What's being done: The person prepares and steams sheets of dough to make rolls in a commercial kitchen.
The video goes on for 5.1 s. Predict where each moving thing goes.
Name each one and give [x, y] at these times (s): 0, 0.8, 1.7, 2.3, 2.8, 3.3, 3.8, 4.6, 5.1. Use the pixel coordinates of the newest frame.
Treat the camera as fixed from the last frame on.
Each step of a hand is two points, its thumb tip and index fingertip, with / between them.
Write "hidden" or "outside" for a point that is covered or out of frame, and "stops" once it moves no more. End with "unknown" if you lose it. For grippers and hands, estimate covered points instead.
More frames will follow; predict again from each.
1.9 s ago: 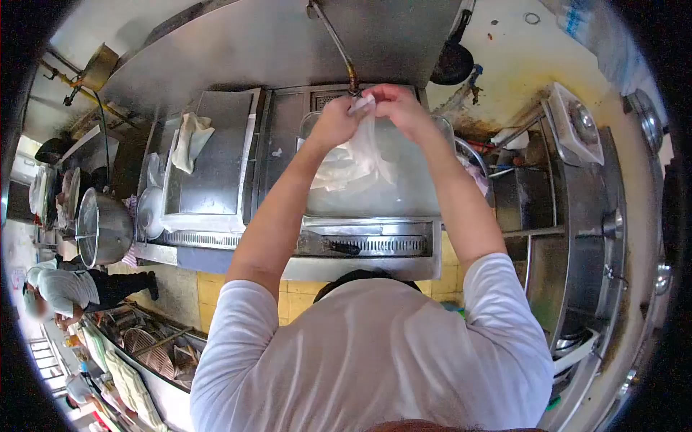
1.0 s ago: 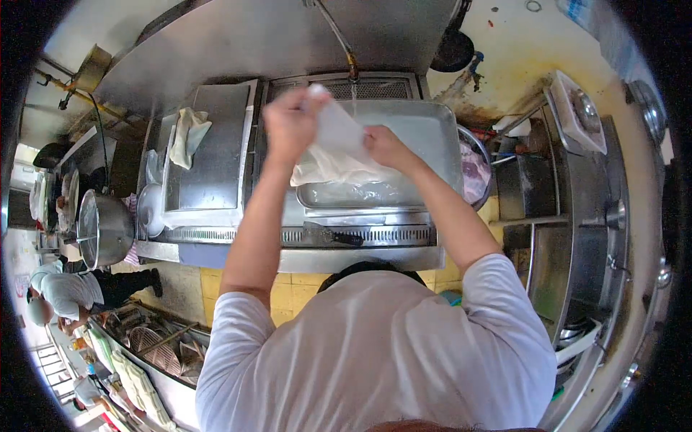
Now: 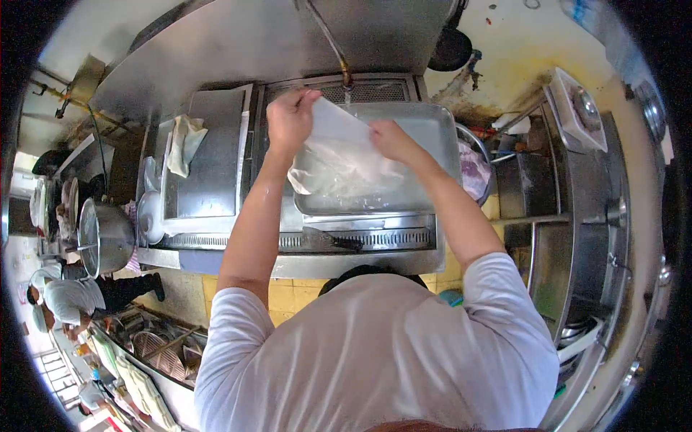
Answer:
white steaming cloth: [341, 157] [340, 172] [321, 168] [343, 162] [341, 163] [336, 158] [328, 152] [352, 151] [356, 165]
left hand: [316, 93]/[314, 91] [325, 176]/[320, 176] [277, 124]/[274, 124] [318, 118]/[323, 110] [296, 143]/[284, 138] [364, 112]/[360, 107] [329, 90]/[328, 87] [288, 101]/[288, 99] [311, 113]/[310, 110]
right hand: [372, 133]/[369, 135] [385, 169]/[385, 166] [403, 150]/[402, 142] [351, 130]/[344, 126] [397, 137]/[398, 136] [368, 109]/[363, 96] [340, 125]/[333, 121] [402, 139]/[399, 137] [385, 131]/[379, 128]

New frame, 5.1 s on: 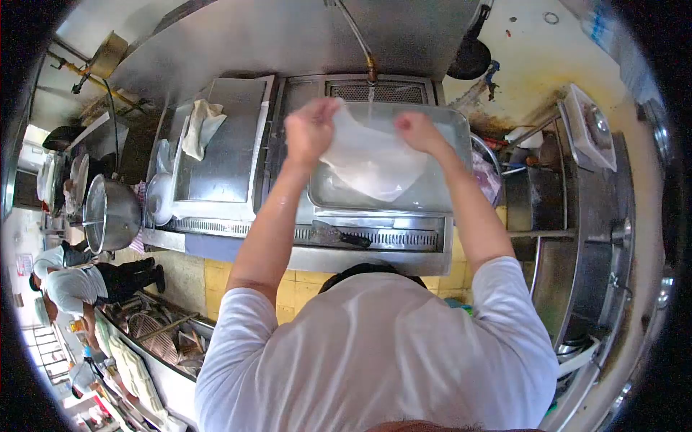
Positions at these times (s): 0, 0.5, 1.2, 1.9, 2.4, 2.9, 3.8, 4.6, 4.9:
white steaming cloth: [373, 160] [376, 175] [364, 145] [415, 146] [389, 146] [391, 139] [387, 151] stops
swivel faucet spout: [359, 38] [359, 38] [359, 38] [359, 38] [359, 38] [359, 38] [354, 35] [361, 56] [361, 56]
left hand: [334, 105]/[333, 102] [341, 152]/[336, 156] [304, 75]/[303, 74] [361, 164]/[348, 177] [248, 119]/[251, 120] [356, 162]/[358, 140] [380, 99]/[372, 94] [280, 264]/[274, 261] [260, 341]/[258, 339]
right hand: [402, 130]/[397, 127] [419, 165]/[417, 158] [417, 163]/[416, 159] [470, 66]/[470, 77] [558, 130]/[554, 129] [427, 167]/[419, 141] [449, 224]/[448, 206] [363, 119]/[360, 115] [334, 100]/[335, 110]

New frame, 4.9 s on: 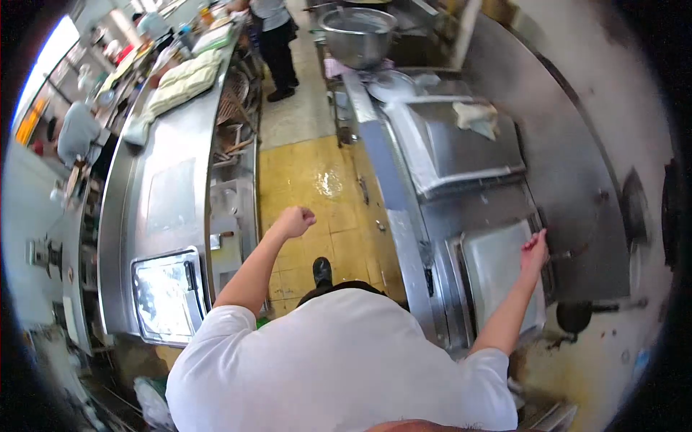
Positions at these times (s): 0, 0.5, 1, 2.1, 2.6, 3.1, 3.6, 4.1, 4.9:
left hand: [315, 221]/[312, 218] [284, 225]/[282, 224] [271, 191]/[270, 189] [149, 227]/[149, 232] [145, 231]/[145, 237] [146, 229]/[145, 234] [144, 224]/[143, 230] stops
right hand: [541, 229]/[534, 233] [281, 200]/[284, 198] [219, 184]/[218, 184] [199, 145]/[198, 142] [192, 146]/[192, 143] [169, 156]/[170, 155] [136, 196]/[136, 197] [149, 195]/[153, 199] [148, 170]/[150, 171]

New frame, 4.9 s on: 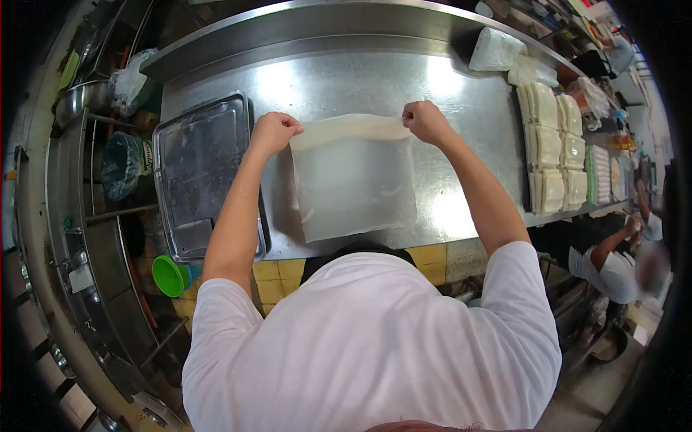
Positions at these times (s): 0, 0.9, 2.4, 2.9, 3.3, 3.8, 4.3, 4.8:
thin rice dough sheet: [354, 175] [353, 191] [353, 196] [359, 190] [356, 191] [359, 215] [352, 222] [368, 220]
left hand: [301, 130]/[295, 128] [292, 193]/[289, 185] [304, 169]/[297, 168] [311, 165]/[307, 162] [303, 177]/[298, 172] [300, 225]/[296, 219] [292, 238]/[289, 230] [301, 227]/[293, 216]
right hand: [409, 120]/[408, 120] [394, 167]/[408, 144] [323, 165]/[321, 155] [408, 158]/[401, 154] [419, 163]/[415, 162] [430, 209]/[427, 205] [391, 224]/[387, 214] [311, 222]/[309, 212]

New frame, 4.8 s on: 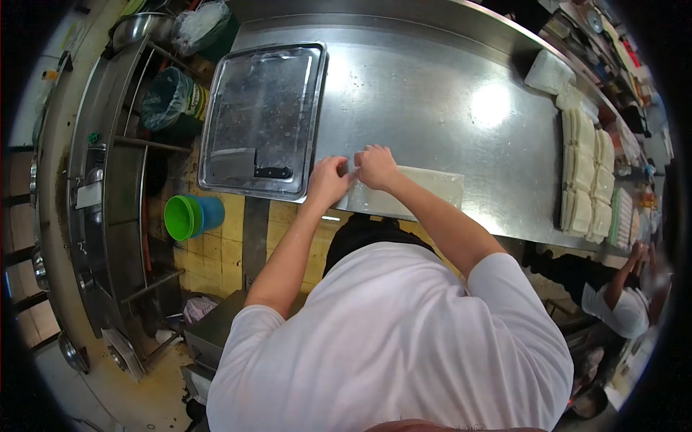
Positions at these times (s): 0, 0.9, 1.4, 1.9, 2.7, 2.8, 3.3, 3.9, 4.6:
thin rice dough sheet: [413, 191] [418, 194] [466, 198] [237, 141] [264, 116] [278, 119] [282, 119] [264, 117] [265, 117]
left hand: [351, 174]/[345, 162] [383, 170]/[373, 172] [475, 162]/[461, 160] [230, 73]/[223, 77] [284, 97]/[282, 98] [249, 95]/[248, 99] [244, 108]/[239, 113] [219, 104]/[218, 107] [212, 123]/[206, 119]
right hand: [360, 173]/[360, 164] [454, 228]/[453, 219] [459, 225]/[460, 215] [334, 151]/[338, 142] [313, 94]/[300, 104] [310, 104]/[309, 108] [314, 113]/[313, 110] [302, 108]/[299, 104] [311, 111]/[319, 99]

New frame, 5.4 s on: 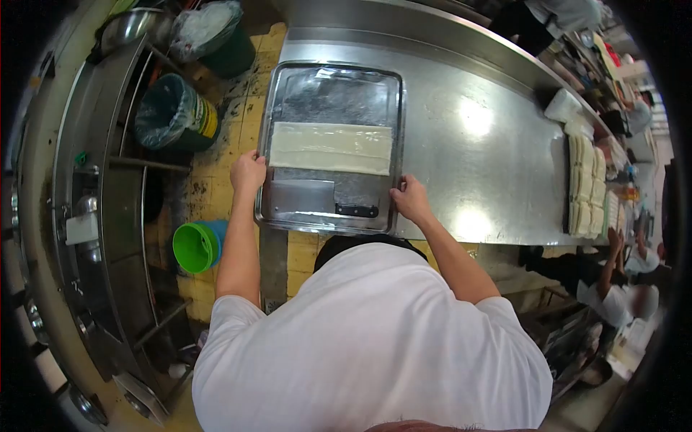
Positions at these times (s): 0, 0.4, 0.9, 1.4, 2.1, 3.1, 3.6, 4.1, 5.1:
shallow rectangular steel tray: [331, 147] [361, 141] [361, 141] [361, 141] [361, 141] [361, 141] [361, 141] hidden hidden
long metal ladle: hidden hidden hidden [545, 396] [555, 383] [539, 401] [533, 401] [526, 418] [534, 399]
left hand: [263, 158]/[256, 153] [294, 150]/[283, 140] [472, 288]/[475, 281] [491, 341]/[493, 337] [548, 380]/[550, 380] [542, 381]/[543, 380] [537, 386]/[539, 383] stops
right hand: [395, 191]/[402, 180] [431, 217]/[435, 207] [469, 316]/[470, 312] [489, 373]/[490, 370] [559, 383]/[559, 385] [534, 416]/[533, 419] [519, 417]/[516, 419] [514, 429]/[513, 428] [515, 411]/[513, 411]

